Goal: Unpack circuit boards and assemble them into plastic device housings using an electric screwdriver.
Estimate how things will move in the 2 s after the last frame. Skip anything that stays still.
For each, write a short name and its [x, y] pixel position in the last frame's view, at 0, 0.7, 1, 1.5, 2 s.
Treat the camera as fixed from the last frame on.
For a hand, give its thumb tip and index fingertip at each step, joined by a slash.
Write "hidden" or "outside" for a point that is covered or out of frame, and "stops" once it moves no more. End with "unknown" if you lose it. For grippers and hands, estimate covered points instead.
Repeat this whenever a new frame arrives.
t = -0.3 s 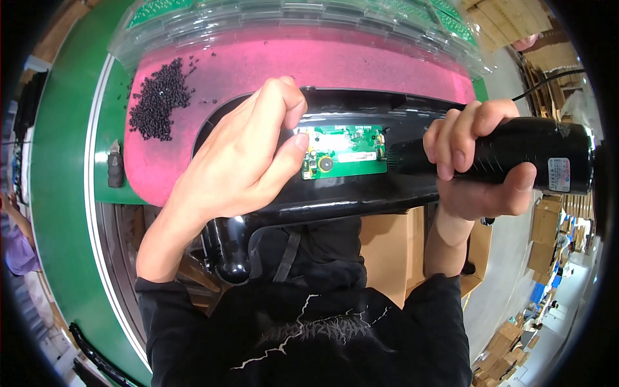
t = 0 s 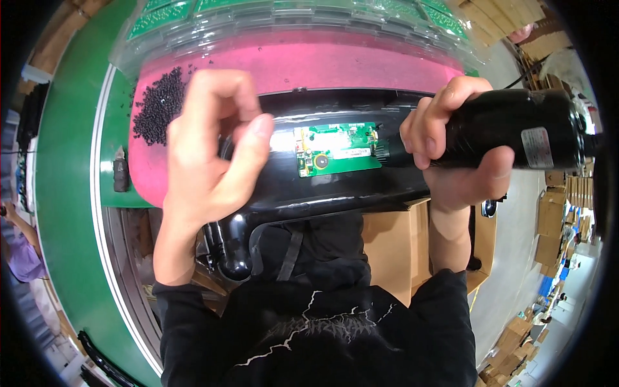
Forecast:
black electric screwdriver: [493, 131] [444, 62] stops
black plastic housing with green circuit board: [339, 157] [340, 131] hidden hidden hidden
black plastic housing: hidden hidden [443, 228] [443, 228] [405, 240]
left hand: [264, 117]/[251, 100] [149, 280]/[170, 227] [57, 310]/[51, 265] [52, 154]/[73, 117] [58, 124]/[66, 103]
right hand: [514, 160]/[443, 94] [552, 161]/[556, 155] [480, 205]/[487, 210] [418, 234]/[434, 234] [405, 240]/[416, 238]

